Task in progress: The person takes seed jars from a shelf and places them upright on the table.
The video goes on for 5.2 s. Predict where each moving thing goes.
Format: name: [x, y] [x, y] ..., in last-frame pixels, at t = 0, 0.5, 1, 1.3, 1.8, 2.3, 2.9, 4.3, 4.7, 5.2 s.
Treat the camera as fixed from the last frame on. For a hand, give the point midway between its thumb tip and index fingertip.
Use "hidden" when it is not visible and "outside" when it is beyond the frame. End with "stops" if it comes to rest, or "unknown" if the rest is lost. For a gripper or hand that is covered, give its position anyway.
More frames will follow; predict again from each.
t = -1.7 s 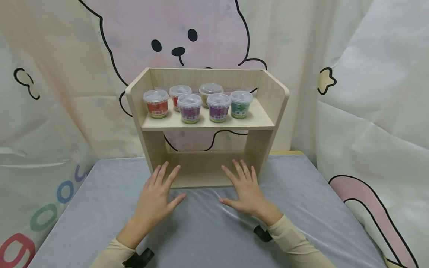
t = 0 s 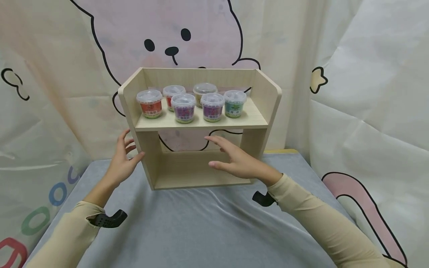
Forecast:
purple-label seed jar: [184, 108] [184, 108] [184, 108] [184, 108] [183, 108] [179, 109] [172, 118] [167, 170] [163, 178] [158, 185]
left hand: [138, 139] [143, 137] [145, 139] stops
right hand: [209, 150] [203, 132] [197, 112] [193, 104] [188, 96] [180, 100] [173, 110] [167, 169] [163, 178] [157, 185]

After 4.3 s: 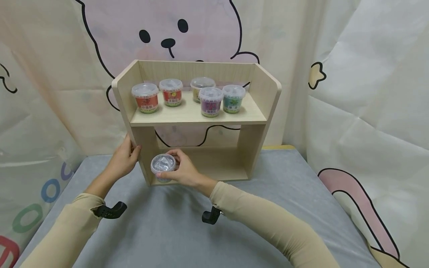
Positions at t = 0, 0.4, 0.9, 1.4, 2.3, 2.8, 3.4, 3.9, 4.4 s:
purple-label seed jar: [164, 167] [160, 174] [155, 182] [150, 187] stops
right hand: [164, 165] [160, 174] [154, 181] [149, 187] [153, 187] [161, 183] [178, 175] [192, 162] [210, 135]

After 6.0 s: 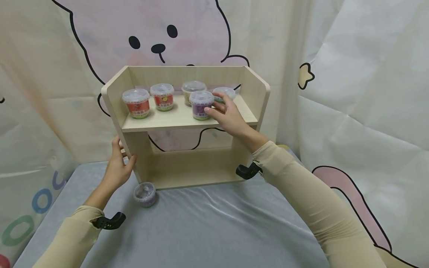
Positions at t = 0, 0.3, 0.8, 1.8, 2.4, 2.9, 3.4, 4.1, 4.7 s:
purple-label seed jar: [201, 105] [198, 106] [196, 106] [186, 123] [177, 149] [174, 165] [172, 179] [167, 189] [165, 191]
right hand: [212, 99] [206, 95] [199, 99] [190, 118] [182, 149] [178, 165] [175, 179] [169, 189] [169, 192]

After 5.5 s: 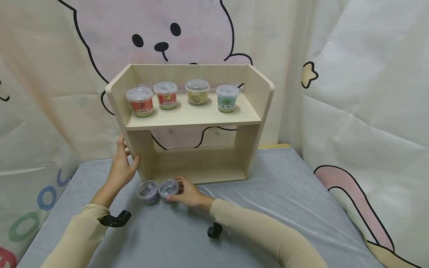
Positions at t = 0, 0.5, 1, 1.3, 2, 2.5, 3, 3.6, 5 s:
right hand: [172, 190] [174, 183] [175, 172] [176, 164] [175, 140] [164, 118] [155, 100] [147, 93] [143, 98]

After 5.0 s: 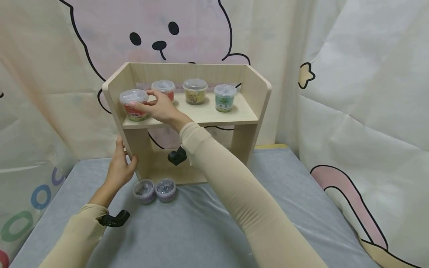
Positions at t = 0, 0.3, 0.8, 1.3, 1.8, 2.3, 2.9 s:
red-label seed jar: [135, 105] [136, 105] [136, 106] [136, 106] [139, 109] [146, 110] [163, 120]
right hand: [140, 96] [141, 96] [141, 97] [141, 98] [144, 100] [153, 101] [169, 113]

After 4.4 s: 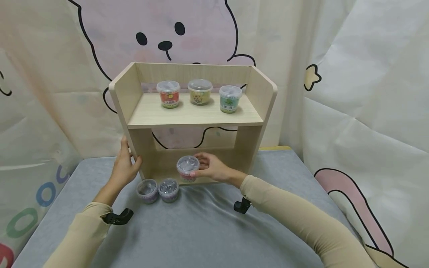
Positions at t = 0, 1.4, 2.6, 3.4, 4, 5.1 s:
red-label seed jar: [188, 167] [190, 188] stops
right hand: [194, 166] [195, 187] [196, 160] [189, 122] [184, 91] [174, 84]

